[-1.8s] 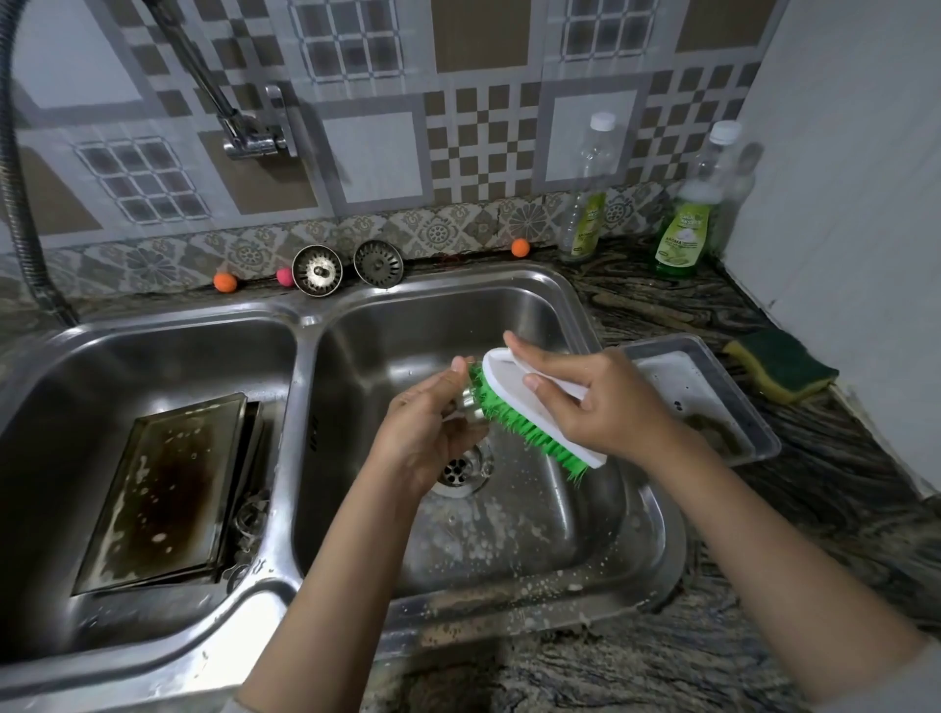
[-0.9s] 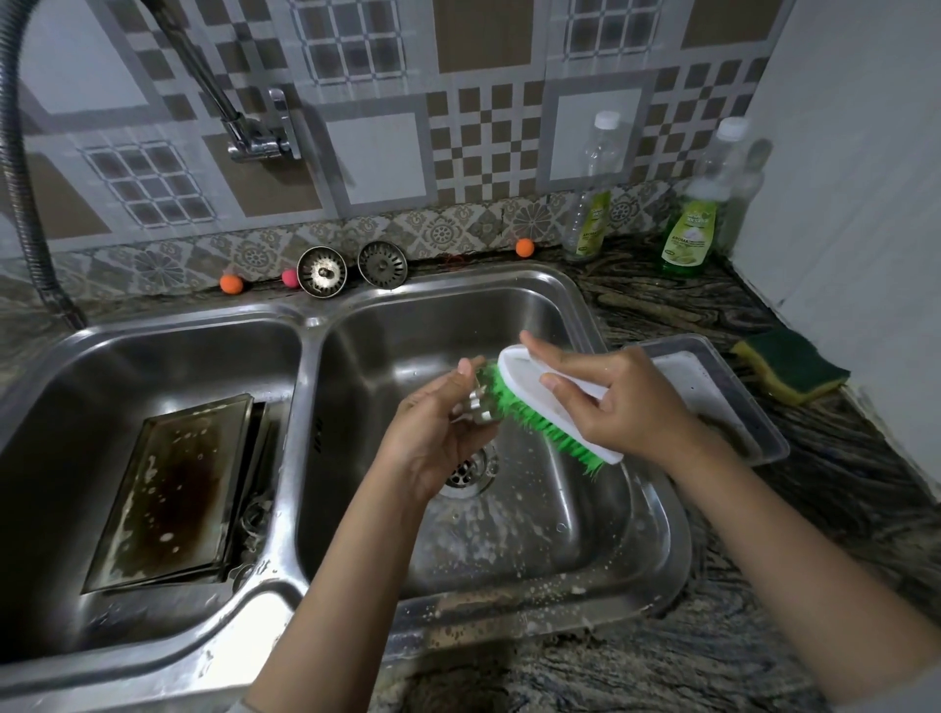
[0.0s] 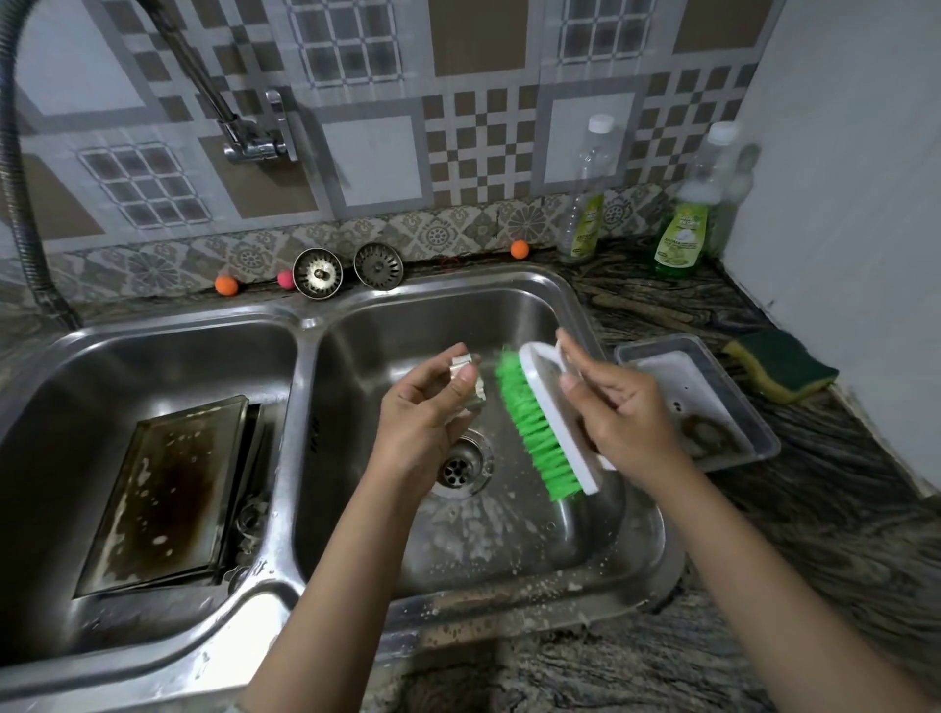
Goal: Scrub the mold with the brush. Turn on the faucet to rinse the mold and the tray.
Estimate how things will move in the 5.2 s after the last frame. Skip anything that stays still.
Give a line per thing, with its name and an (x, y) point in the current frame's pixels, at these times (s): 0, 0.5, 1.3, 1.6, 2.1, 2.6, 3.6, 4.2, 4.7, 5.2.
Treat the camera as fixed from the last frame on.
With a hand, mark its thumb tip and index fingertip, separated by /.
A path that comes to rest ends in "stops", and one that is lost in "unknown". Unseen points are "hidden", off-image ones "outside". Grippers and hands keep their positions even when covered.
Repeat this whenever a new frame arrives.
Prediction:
white scrub brush with green bristles: (548, 420) (626, 406) (443, 448) (298, 475) (356, 491) (643, 478) (721, 583) (693, 623) hidden hidden
small flower-shaped metal mold: (468, 379) (498, 395) (313, 447) (238, 519) (246, 541) (253, 562) stops
flexible metal faucet hose: (12, 162) (12, 162) (12, 162) (12, 162) (12, 162) (12, 162) (12, 162) (12, 162) outside outside
chrome faucet lever handle: (281, 123) (281, 123) (281, 123) (281, 123) (281, 123) (281, 123) (281, 123) (281, 123) (277, 114) (293, 108)
left hand: (472, 375)/(472, 350) (516, 402)/(508, 384) (336, 450)/(315, 426) (228, 535)/(229, 506) (296, 457)/(277, 428) (355, 479)/(304, 430) (352, 480)/(303, 432) (196, 413)/(198, 391) outside outside
right hand: (556, 378)/(559, 328) (630, 368)/(636, 315) (473, 389)/(467, 346) (372, 417)/(367, 378) (423, 433)/(424, 393) (664, 428)/(681, 392) (732, 530)/(748, 499) (375, 346)/(390, 323) (263, 109)/(272, 102) (275, 94)/(274, 89)

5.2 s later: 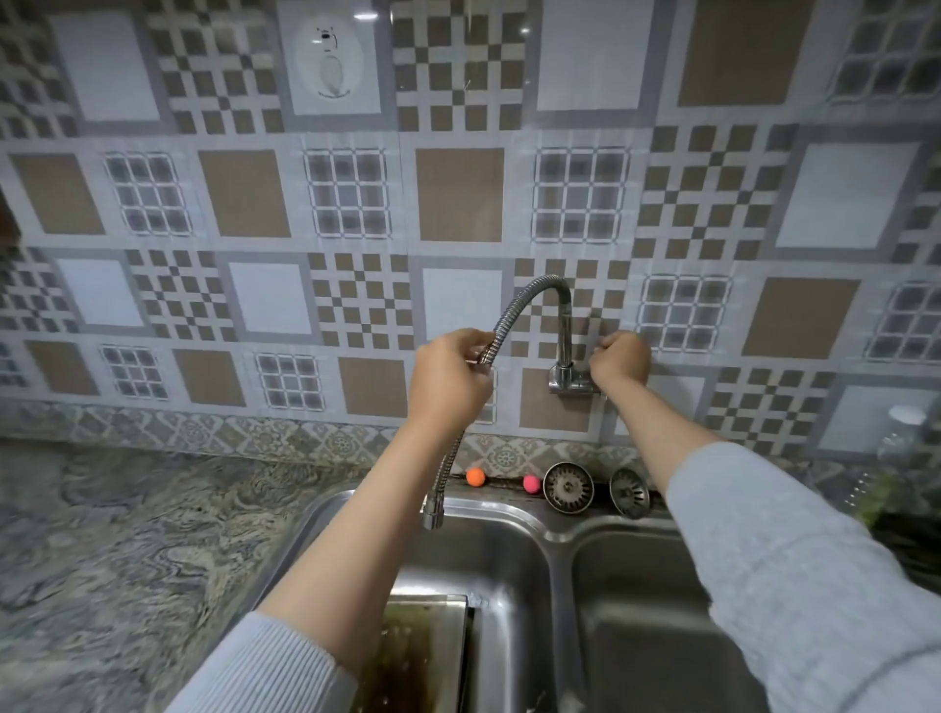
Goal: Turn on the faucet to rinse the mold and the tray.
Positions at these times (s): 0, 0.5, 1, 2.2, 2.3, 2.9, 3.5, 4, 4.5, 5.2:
round metal mold: hidden hidden hidden hidden hidden outside (451, 640) (439, 614) (419, 616) (422, 595)
stained metal baking tray: (406, 669) (406, 669) (406, 669) (397, 690) (396, 692) (404, 700) (392, 702) stops
flexible metal faucet hose: (487, 357) (485, 358) (470, 396) stops
chrome faucet lever handle: (604, 357) (606, 397) stops
left hand: (473, 364)/(489, 335) (474, 363)/(490, 340) (446, 418)/(447, 397) (376, 698)/(369, 670) (378, 703)/(369, 674) outside/(361, 670) (421, 640)/(420, 606) (434, 606)/(453, 586) (413, 580)/(420, 590) (415, 569)/(441, 572)
right hand: (605, 350)/(600, 345) (600, 405)/(597, 404) (563, 434)/(565, 417) (456, 712)/(456, 659) outside/(456, 664) outside (490, 636)/(480, 627) (458, 633)/(450, 618) (439, 593)/(428, 599) (419, 563)/(439, 585)

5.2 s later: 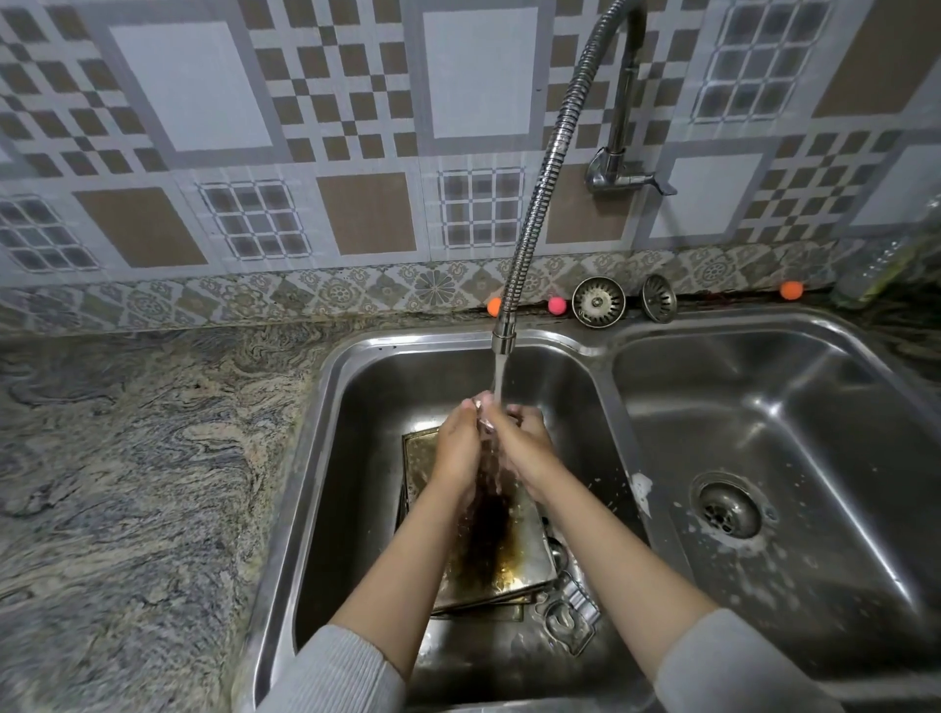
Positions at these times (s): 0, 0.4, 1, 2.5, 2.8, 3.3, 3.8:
small flower-shaped metal mold: (578, 600) (578, 600) (578, 600) (578, 600) (578, 600) (558, 521) (539, 446)
round metal mold: (491, 422) (497, 422) (483, 428) (730, 568) (728, 548) (725, 508) (725, 508)
left hand: (470, 402)/(497, 400) (468, 418)/(488, 413) (452, 415)/(478, 429) (501, 453)/(505, 439) (496, 443)/(507, 437) (498, 450)/(515, 451) (509, 433)/(524, 428)
right hand: (478, 394)/(493, 412) (485, 429)/(499, 417) (489, 398)/(500, 417) (742, 551)/(735, 559) (712, 480)/(704, 475) (570, 598)/(562, 579) (546, 454)/(551, 433)

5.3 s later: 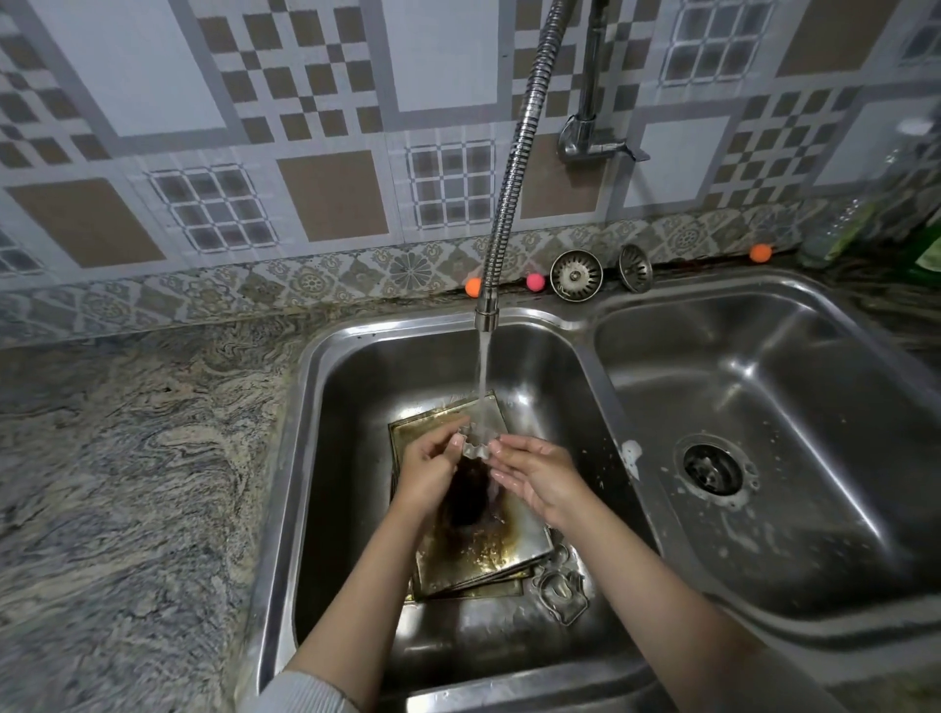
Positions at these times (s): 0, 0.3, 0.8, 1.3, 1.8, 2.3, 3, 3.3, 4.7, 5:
small flower-shaped metal mold: (475, 444) (498, 440) (475, 411) (499, 426) (472, 416) (483, 420) (488, 420) (480, 420) (708, 541) (708, 541)
left hand: (465, 438)/(471, 416) (483, 443)/(485, 421) (478, 432)/(463, 395) (495, 449)/(491, 407) (463, 431)/(460, 399) (467, 417)/(487, 412) (474, 396)/(494, 402) (477, 406)/(483, 394) (475, 431)/(496, 433) (480, 432)/(495, 436)
right hand: (487, 450)/(491, 439) (509, 443)/(518, 433) (485, 414)/(492, 397) (511, 442)/(517, 420) (476, 420)/(483, 410) (490, 415)/(497, 420) (489, 409)/(490, 415) (477, 404)/(476, 408) (704, 479)/(699, 474) (711, 481)/(703, 475)

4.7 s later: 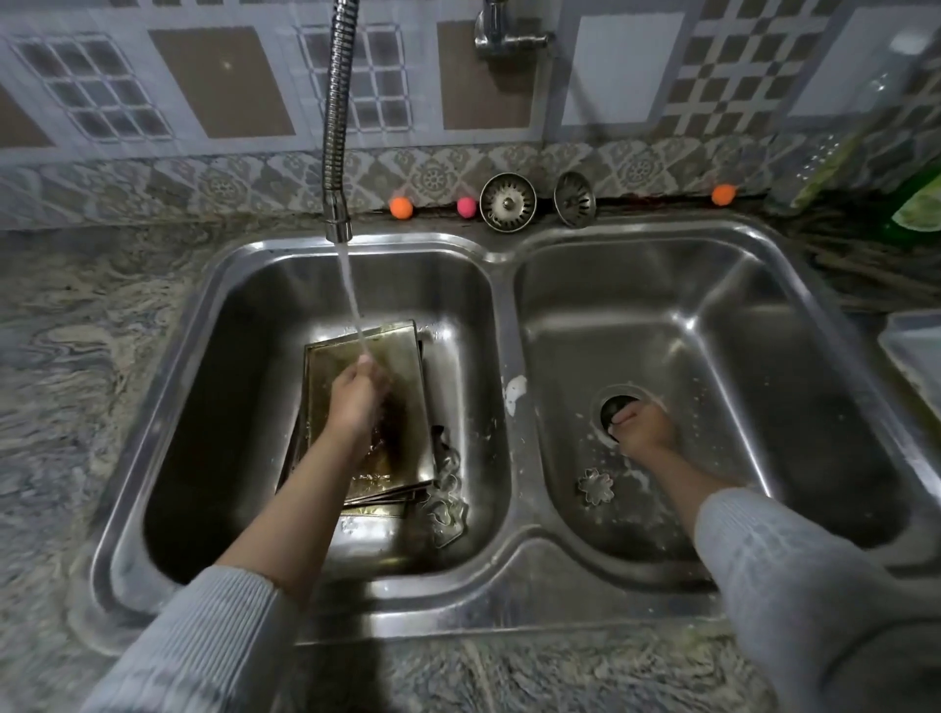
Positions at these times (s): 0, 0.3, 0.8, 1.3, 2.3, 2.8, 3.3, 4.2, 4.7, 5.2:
round metal mold: (619, 415) (621, 415) (615, 421) (623, 470) stops
large shaped metal mold: (447, 463) (447, 463) (447, 463) (447, 463) (447, 463) (456, 456) (420, 374) (387, 349) (370, 352) (357, 358)
left hand: (367, 356)/(389, 361) (372, 359)/(393, 364) (380, 359)/(390, 363) (386, 370)/(374, 350) (366, 389)/(365, 376) (364, 385)/(365, 373) (378, 369)/(383, 352) (359, 337)/(372, 338) (342, 336)/(360, 352) (340, 343)/(350, 344)
right hand: (613, 429)/(610, 424) (621, 432)/(613, 425) (623, 441)/(617, 437) (637, 489)/(628, 474) (454, 428)/(443, 426) (451, 421)/(454, 417) (442, 347)/(437, 357) (417, 357)/(413, 354) (391, 346)/(390, 347) (363, 350)/(364, 349)

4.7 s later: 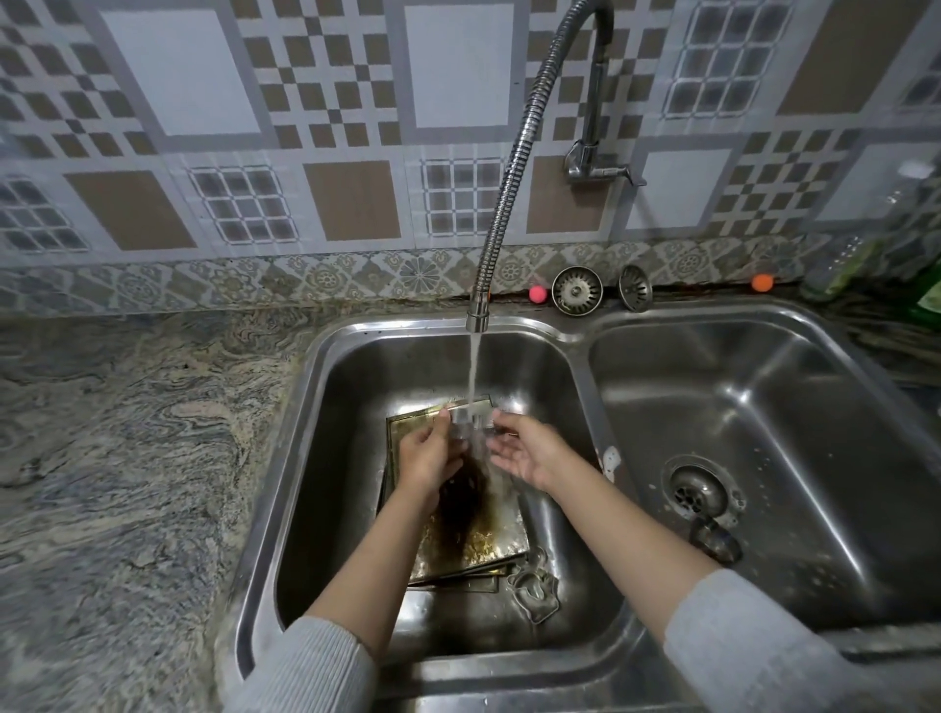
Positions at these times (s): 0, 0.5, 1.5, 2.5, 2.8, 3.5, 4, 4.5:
large shaped metal mold: (472, 425) (459, 431) (479, 415) (474, 434) (467, 438) (545, 425) (704, 566) (699, 552)
left hand: (446, 410)/(461, 425) (442, 416)/(448, 417) (462, 417)/(474, 404) (468, 448)/(476, 437) (455, 450)/(471, 439) (484, 415)/(490, 417) (487, 438)/(497, 440) (475, 440)/(484, 443)
right hand: (490, 419)/(490, 420) (466, 423)/(467, 422) (472, 429)/(482, 407) (470, 441)/(481, 404) (469, 440)/(474, 408) (568, 426)/(571, 410) (731, 581)/(728, 574) (539, 533)/(550, 520)

